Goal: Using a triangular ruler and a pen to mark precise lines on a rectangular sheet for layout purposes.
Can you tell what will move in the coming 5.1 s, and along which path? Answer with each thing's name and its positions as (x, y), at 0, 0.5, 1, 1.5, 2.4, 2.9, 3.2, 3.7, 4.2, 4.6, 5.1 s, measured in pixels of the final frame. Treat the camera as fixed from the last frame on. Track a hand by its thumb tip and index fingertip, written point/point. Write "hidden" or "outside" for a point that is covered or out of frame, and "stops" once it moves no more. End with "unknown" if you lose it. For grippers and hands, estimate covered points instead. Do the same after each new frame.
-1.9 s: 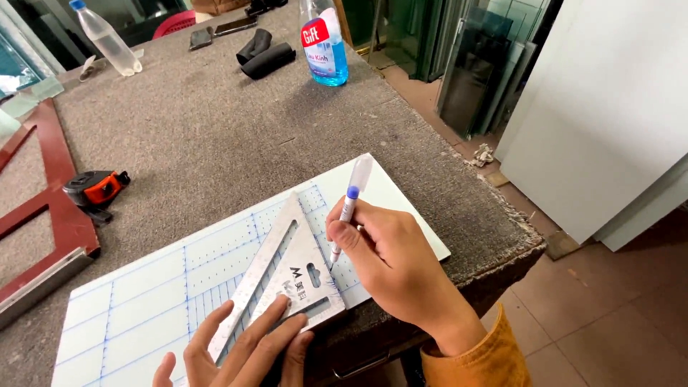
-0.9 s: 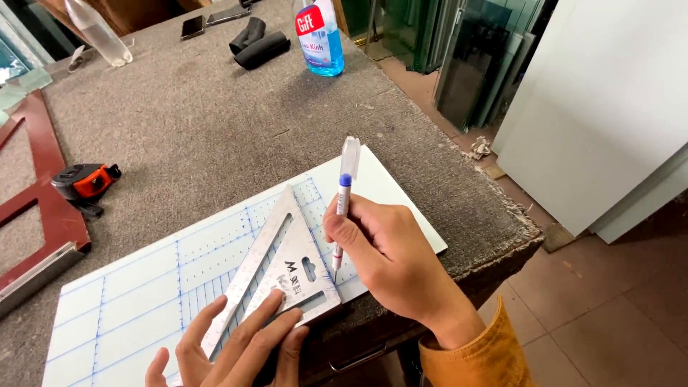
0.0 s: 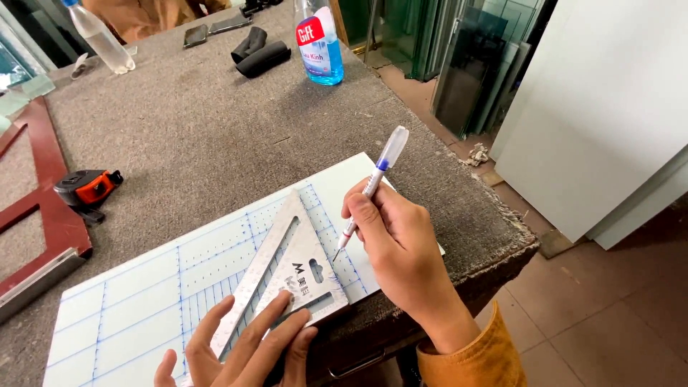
white pen with blue band: (371, 190) (367, 190) (358, 194) (355, 197) (348, 203) (344, 207) (343, 209) (354, 201) (373, 187) (377, 183) (367, 189)
right hand: (354, 195)/(347, 223) (347, 199)/(338, 211) (338, 204)/(333, 221) (336, 205)/(331, 221) (335, 214)/(338, 240) (334, 219)/(335, 244) (333, 220)/(335, 245) (341, 211)/(343, 238) (356, 193)/(353, 224) (358, 192)/(347, 209) (349, 198)/(342, 215)

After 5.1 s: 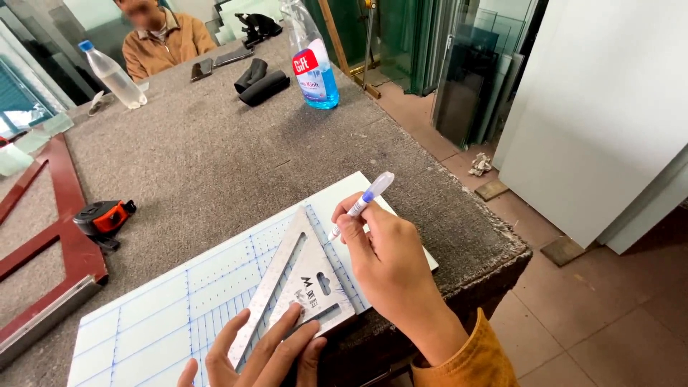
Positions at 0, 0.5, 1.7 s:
white pen with blue band: (359, 206) (356, 208) (343, 214)
right hand: (342, 216)/(337, 232) (340, 218)/(335, 232) (335, 228)/(342, 254)

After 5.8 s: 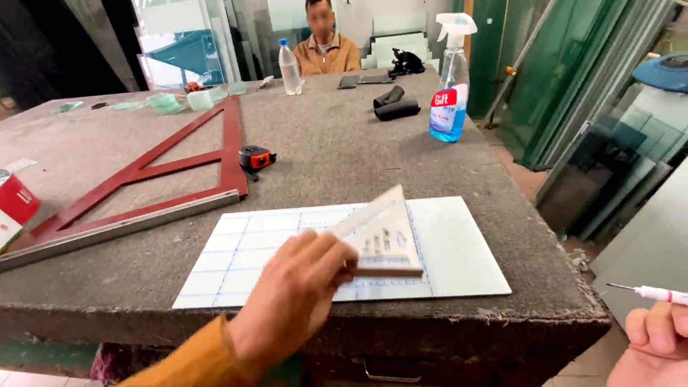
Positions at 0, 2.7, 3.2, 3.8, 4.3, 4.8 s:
white pen with blue band: (667, 296) outside hidden hidden (552, 365) (566, 294)
silver triangular ruler: (376, 239) (316, 171) stops
white rectangular sheet with blue grid: (344, 249) hidden (372, 287) (358, 286) (369, 268) (403, 241)

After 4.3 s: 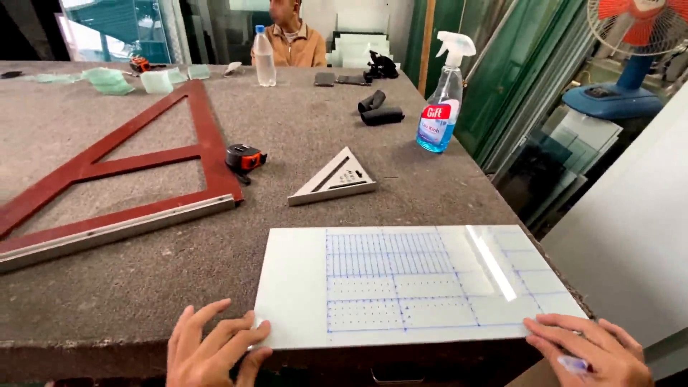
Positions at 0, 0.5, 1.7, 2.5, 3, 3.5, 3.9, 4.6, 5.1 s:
white pen with blue band: (572, 363) (569, 299) (563, 305) (490, 212) (405, 184) (402, 193) (393, 202) (389, 210) (389, 225)
silver triangular ruler: (338, 180) (338, 180) (327, 290) (326, 270) (335, 259) (343, 260) stops
white rectangular sheet with blue grid: (406, 282) (432, 254) (438, 256) stops
left hand: (269, 342)/(266, 332) (316, 293)/(311, 293) (288, 323)/(289, 328) (348, 308)/(350, 291) (357, 300)/(353, 284) (354, 307)/(357, 283) (346, 297)/(356, 286) (345, 292)/(356, 286) (356, 306)/(355, 286)
right hand: (536, 332)/(532, 320) (545, 294)/(542, 290) (545, 302)/(543, 296) (486, 182)/(450, 220) (388, 193)/(387, 203) (385, 206)/(386, 217) (379, 215)/(380, 224) (377, 224)/(379, 232) (379, 246)/(381, 251)

